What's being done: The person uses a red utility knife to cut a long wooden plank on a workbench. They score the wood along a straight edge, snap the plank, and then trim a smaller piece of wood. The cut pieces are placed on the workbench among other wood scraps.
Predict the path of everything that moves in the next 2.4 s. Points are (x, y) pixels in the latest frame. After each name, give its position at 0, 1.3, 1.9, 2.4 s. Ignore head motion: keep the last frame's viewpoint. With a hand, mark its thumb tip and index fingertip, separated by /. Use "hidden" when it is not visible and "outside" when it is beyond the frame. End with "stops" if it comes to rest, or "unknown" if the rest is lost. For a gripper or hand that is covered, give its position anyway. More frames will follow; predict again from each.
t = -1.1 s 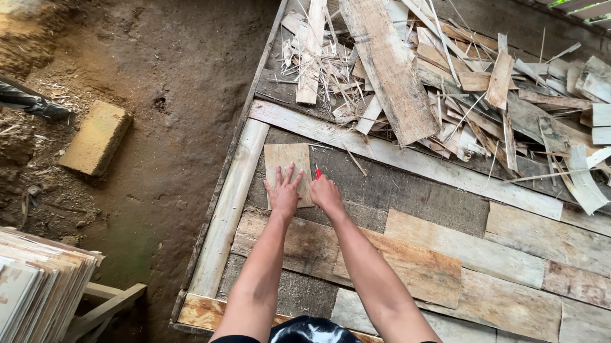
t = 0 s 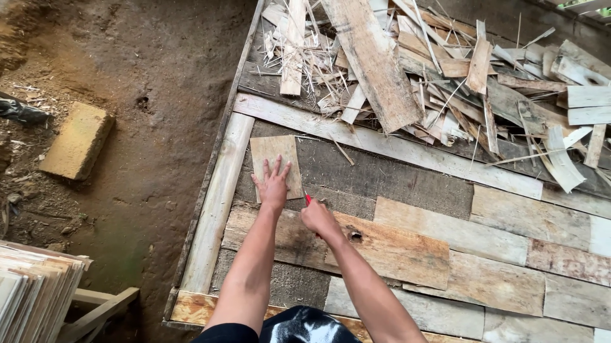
red utility knife: (308, 200) (306, 198) (328, 217) (321, 191)
left hand: (289, 190)/(290, 165) (289, 191)/(290, 165) (291, 189)/(265, 161) (285, 189)/(256, 170)
right hand: (305, 212)/(311, 214) (301, 210)/(308, 208) (319, 223)/(323, 227) (310, 202)/(310, 199)

